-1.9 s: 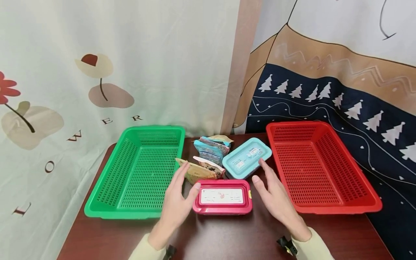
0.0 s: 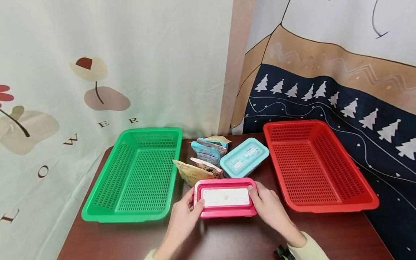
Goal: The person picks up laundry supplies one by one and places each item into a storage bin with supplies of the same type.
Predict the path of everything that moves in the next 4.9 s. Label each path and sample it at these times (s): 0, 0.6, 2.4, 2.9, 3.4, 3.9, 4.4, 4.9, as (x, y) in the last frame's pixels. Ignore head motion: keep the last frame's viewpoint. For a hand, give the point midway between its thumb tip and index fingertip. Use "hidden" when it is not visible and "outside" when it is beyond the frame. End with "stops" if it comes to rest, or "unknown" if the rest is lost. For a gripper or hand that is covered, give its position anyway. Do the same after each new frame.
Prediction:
pink-lidded laundry pod box: (226, 198) (244, 190) (314, 139) (308, 144) (301, 145) stops
left hand: (194, 193) (211, 185) (288, 140) (291, 144) (283, 143) (287, 146) (281, 149) (253, 156)
right hand: (243, 186) (265, 172) (334, 128) (325, 134) (315, 136) (317, 135) (315, 131) (299, 137)

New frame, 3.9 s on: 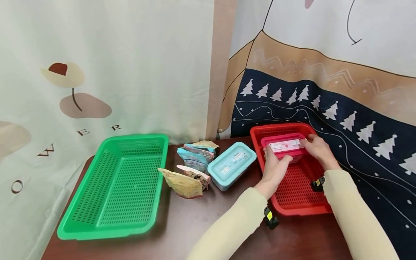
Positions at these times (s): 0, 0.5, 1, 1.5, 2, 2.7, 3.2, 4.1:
light blue-lidded laundry pod box: (232, 165) (232, 165) (232, 165) (232, 165) (232, 165) (230, 167) (228, 167) (223, 174)
left hand: (273, 150) (267, 153) (239, 161) (223, 168) (226, 169) (221, 180) (217, 180) (204, 176)
right hand: (302, 137) (299, 133) (284, 141) (260, 154) (243, 164) (230, 151) (231, 147) (234, 159)

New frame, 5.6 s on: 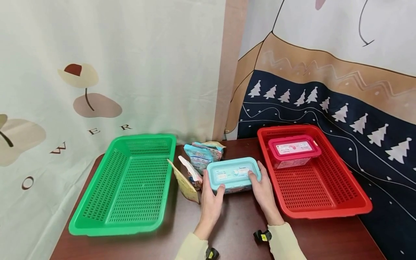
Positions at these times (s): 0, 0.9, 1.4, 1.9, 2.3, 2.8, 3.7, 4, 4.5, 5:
light blue-lidded laundry pod box: (234, 176) (236, 175) (239, 174) (254, 168) (286, 164) (313, 163) (313, 173) (311, 175) stops
left hand: (208, 177) (208, 176) (209, 174) (221, 172) (252, 168) (285, 164) (288, 169) stops
right hand: (250, 167) (252, 169) (256, 167) (273, 161) (308, 155) (335, 154) (332, 163) (329, 165) stops

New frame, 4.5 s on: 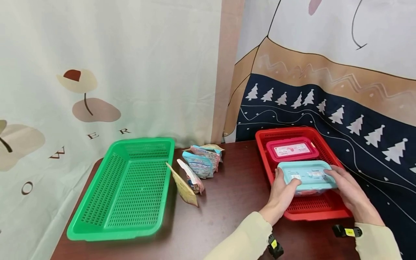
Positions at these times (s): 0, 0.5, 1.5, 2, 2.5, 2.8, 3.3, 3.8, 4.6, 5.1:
yellow pouch: (183, 187) (183, 187) (183, 187) (183, 187) (183, 187) (183, 187) (183, 187) (183, 187) (175, 194) (176, 197)
left hand: (285, 173) (284, 174) (271, 168) (245, 166) (207, 174) (189, 175) (175, 179) (172, 175) (168, 175) (167, 176)
right hand: (324, 167) (325, 168) (328, 162) (311, 161) (278, 169) (256, 175) (219, 183) (189, 193) (181, 192) (186, 190)

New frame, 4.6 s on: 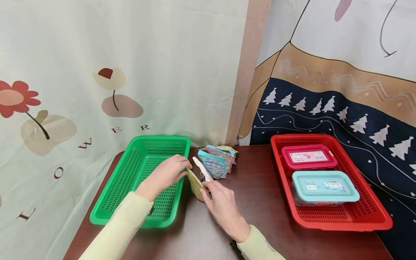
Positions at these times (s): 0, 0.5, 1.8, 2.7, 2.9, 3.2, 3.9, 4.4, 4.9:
yellow pouch: (196, 185) (198, 187) (189, 182) (167, 152) (164, 147) (160, 143) (161, 149) (163, 154) (163, 153)
left hand: (183, 172) (182, 172) (170, 168) (146, 140) (142, 135) (139, 133) (142, 142) (147, 145) (151, 142)
right hand: (195, 188) (200, 187) (200, 174) (174, 141) (169, 136) (163, 133) (166, 141) (164, 143) (169, 135)

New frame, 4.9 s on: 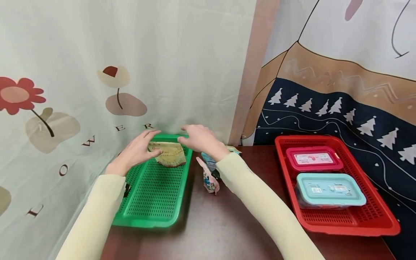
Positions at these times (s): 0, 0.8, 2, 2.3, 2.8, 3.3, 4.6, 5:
small pink printed pouch: (209, 178) (209, 178) (209, 178) (209, 176) (210, 179) (211, 183) (215, 191) (214, 191)
left hand: (155, 141) (172, 151) (195, 162) (198, 166) (199, 167) (199, 171) (201, 180) (200, 180)
right hand: (173, 134) (198, 152) (204, 176) (204, 176) (205, 178) (209, 178) (217, 179) (217, 180)

